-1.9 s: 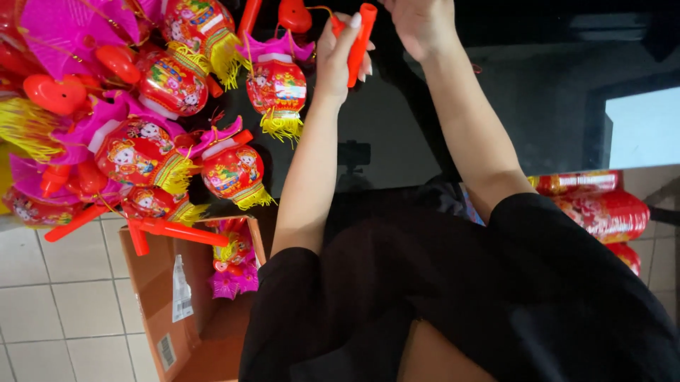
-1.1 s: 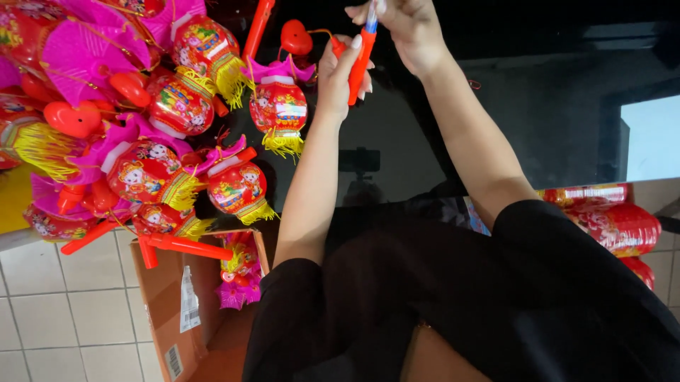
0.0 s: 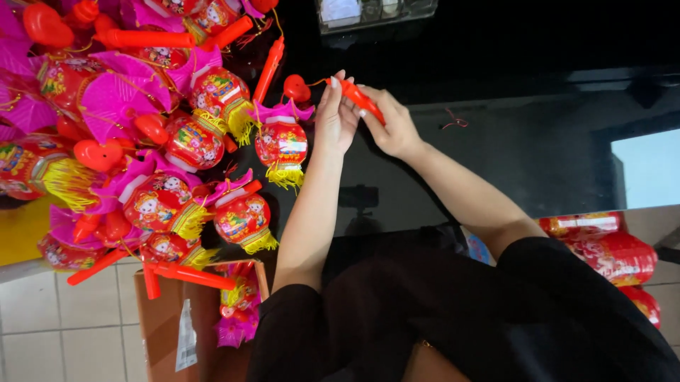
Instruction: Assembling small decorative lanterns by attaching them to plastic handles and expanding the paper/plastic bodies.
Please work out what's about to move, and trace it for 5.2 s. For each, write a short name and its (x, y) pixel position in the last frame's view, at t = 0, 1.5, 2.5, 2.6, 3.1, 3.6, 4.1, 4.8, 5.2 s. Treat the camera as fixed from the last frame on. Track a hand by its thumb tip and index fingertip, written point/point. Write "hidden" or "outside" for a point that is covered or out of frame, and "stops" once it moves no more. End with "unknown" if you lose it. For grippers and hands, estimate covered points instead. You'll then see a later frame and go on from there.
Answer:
red lantern with pink roof and red handle: (282, 141) (279, 142) (278, 136) (275, 131) (272, 122) (289, 114) (393, 142) (317, 97) (326, 96)
left hand: (333, 82)/(342, 74) (347, 85)/(349, 75) (352, 88)/(349, 73) (352, 88)/(352, 74) (357, 96)/(357, 79) (378, 148)/(374, 115) (359, 168)/(368, 97) (288, 90)/(315, 86) (298, 90)/(320, 82)
right hand: (364, 111)/(361, 89) (366, 108)/(369, 93) (368, 103)/(369, 100) (376, 93)/(362, 107) (378, 101)/(360, 110) (395, 112)/(383, 111) (458, 124)/(444, 136) (388, 80)/(367, 88) (380, 88)/(367, 90)

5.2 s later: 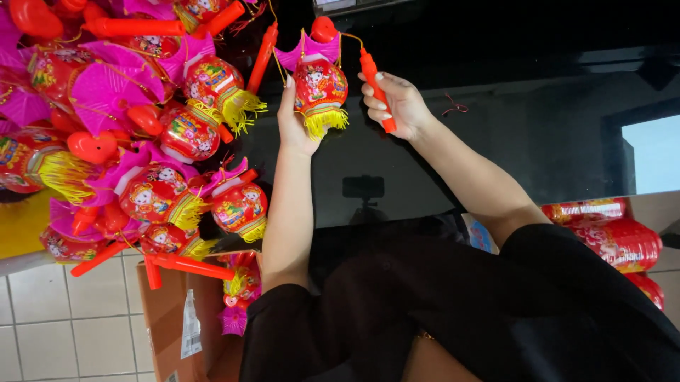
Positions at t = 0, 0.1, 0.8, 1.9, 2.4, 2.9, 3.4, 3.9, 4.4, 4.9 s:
red lantern with pink roof and red handle: (320, 85) (320, 85) (321, 87) (353, 188) (354, 190) (355, 184) (362, 162) (348, 144) (323, 121) (312, 119)
left hand: (291, 79)/(314, 71) (292, 79)/(313, 71) (294, 83)/(315, 72) (354, 195)/(353, 201) (352, 207)/(362, 224) (356, 197)/(368, 191) (352, 154)/(357, 156) (321, 125)/(356, 137) (331, 130)/(292, 114) (385, 89)/(390, 80)
right hand: (375, 75)/(362, 78) (379, 71)/(365, 81) (378, 75)/(364, 79) (398, 201)/(394, 206) (391, 210)/(389, 218) (402, 202)/(389, 199) (389, 146)/(382, 148) (395, 130)/(383, 140) (391, 112)/(384, 95) (395, 119)/(399, 100)

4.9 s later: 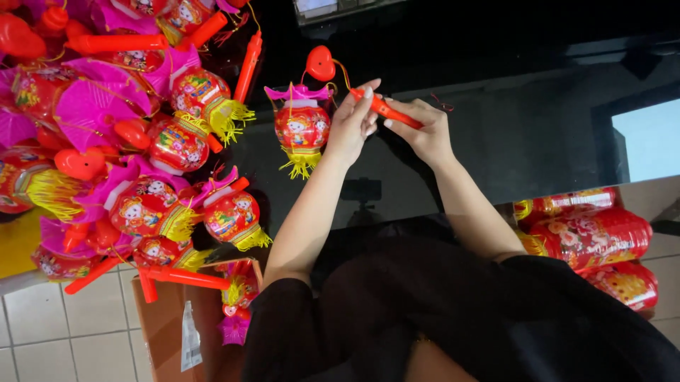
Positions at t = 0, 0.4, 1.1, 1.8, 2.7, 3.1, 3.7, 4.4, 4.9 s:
red lantern with pink roof and red handle: (302, 125) (287, 126) (284, 128) (283, 127) stops
left hand: (372, 92)/(378, 82) (352, 94)/(357, 85) (345, 93)/(352, 84) (342, 94)/(351, 84) (327, 87)/(341, 86) (328, 88)/(345, 88) (327, 92)/(343, 82) (343, 93)/(344, 83) (347, 95)/(348, 82)
right hand: (384, 121)/(387, 102) (400, 110)/(401, 120) (393, 123)/(400, 106) (393, 130)/(392, 108) (367, 144)/(357, 148) (371, 136)/(374, 128) (373, 129)/(380, 139) (379, 132)/(384, 121) (383, 130)/(391, 126)

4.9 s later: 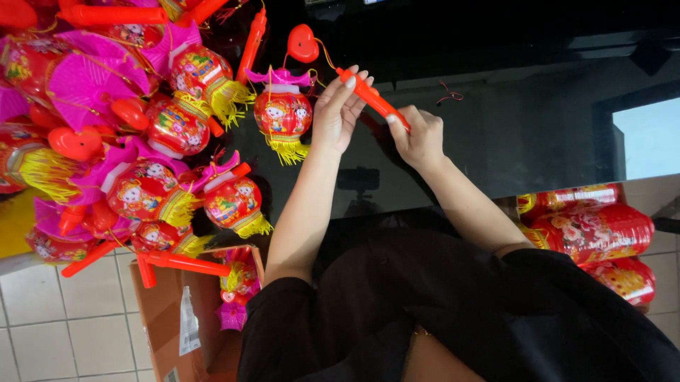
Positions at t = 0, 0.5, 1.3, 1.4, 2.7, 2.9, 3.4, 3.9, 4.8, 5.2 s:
red lantern with pink roof and red handle: (283, 112) (283, 115) (283, 115) (283, 115) (282, 116) (284, 114) (302, 108) (319, 111) (350, 104) (358, 108)
left hand: (353, 82)/(355, 69) (349, 82)/(350, 68) (352, 83)/(353, 68) (352, 82)/(354, 68) (366, 92)/(364, 72) (372, 99)/(370, 75) (325, 131)/(294, 61) (328, 112)/(307, 94) (315, 101)/(359, 87) (327, 114)/(372, 100)
right hand: (390, 120)/(397, 116) (388, 121)/(398, 111) (389, 116)/(394, 120) (382, 121)/(394, 108) (383, 121)/(388, 103) (395, 119)/(383, 114) (411, 119)/(396, 112) (400, 103)/(383, 110) (401, 84)/(370, 86) (409, 90)/(379, 95)

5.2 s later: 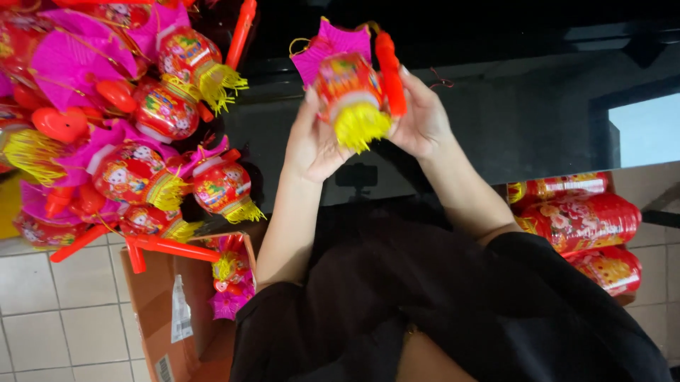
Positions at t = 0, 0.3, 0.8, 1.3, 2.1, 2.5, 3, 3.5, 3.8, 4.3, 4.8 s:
red lantern with pink roof and red handle: (348, 87) (351, 120) (354, 108) (344, 109) (351, 83) (346, 76) (354, 70) (350, 70) (358, 73) (343, 80) (278, 170)
left hand: (316, 91)/(363, 79) (349, 158)/(350, 107) (335, 143)/(331, 88) (340, 123)/(321, 79) (323, 91)/(331, 67) (348, 100)/(328, 62) (344, 100)/(332, 57) (330, 84)/(332, 58) (337, 89)/(329, 54) (332, 92)/(331, 68) (294, 192)/(254, 156)
right hand: (401, 70)/(371, 74) (396, 107)/(389, 93) (406, 102)/(398, 93) (382, 109)/(380, 91) (385, 67)/(369, 59) (377, 81)/(369, 69) (389, 75)/(379, 67) (394, 76)/(382, 71) (394, 69)/(384, 64) (390, 86)/(378, 74) (322, 132)/(312, 104)

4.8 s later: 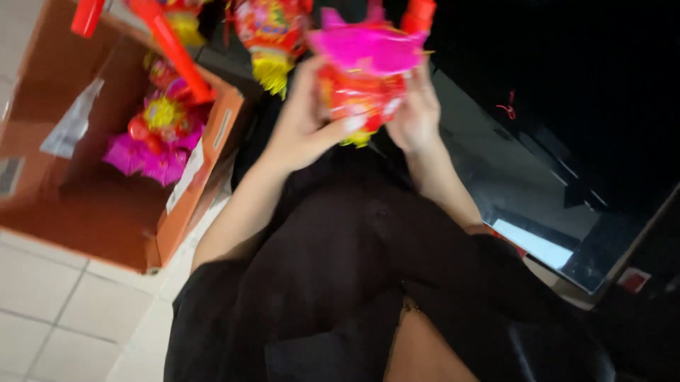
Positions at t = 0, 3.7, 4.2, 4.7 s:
red lantern with pink roof and red handle: (363, 87) (246, 173) stops
red lantern with pink roof and red handle: hidden outside outside (530, 2)
left hand: (355, 122)/(335, 60) (486, 20)/(488, 14) (484, 21)/outside (411, 3)/outside
right hand: (398, 78)/(404, 43) (510, 97)/outside unknown

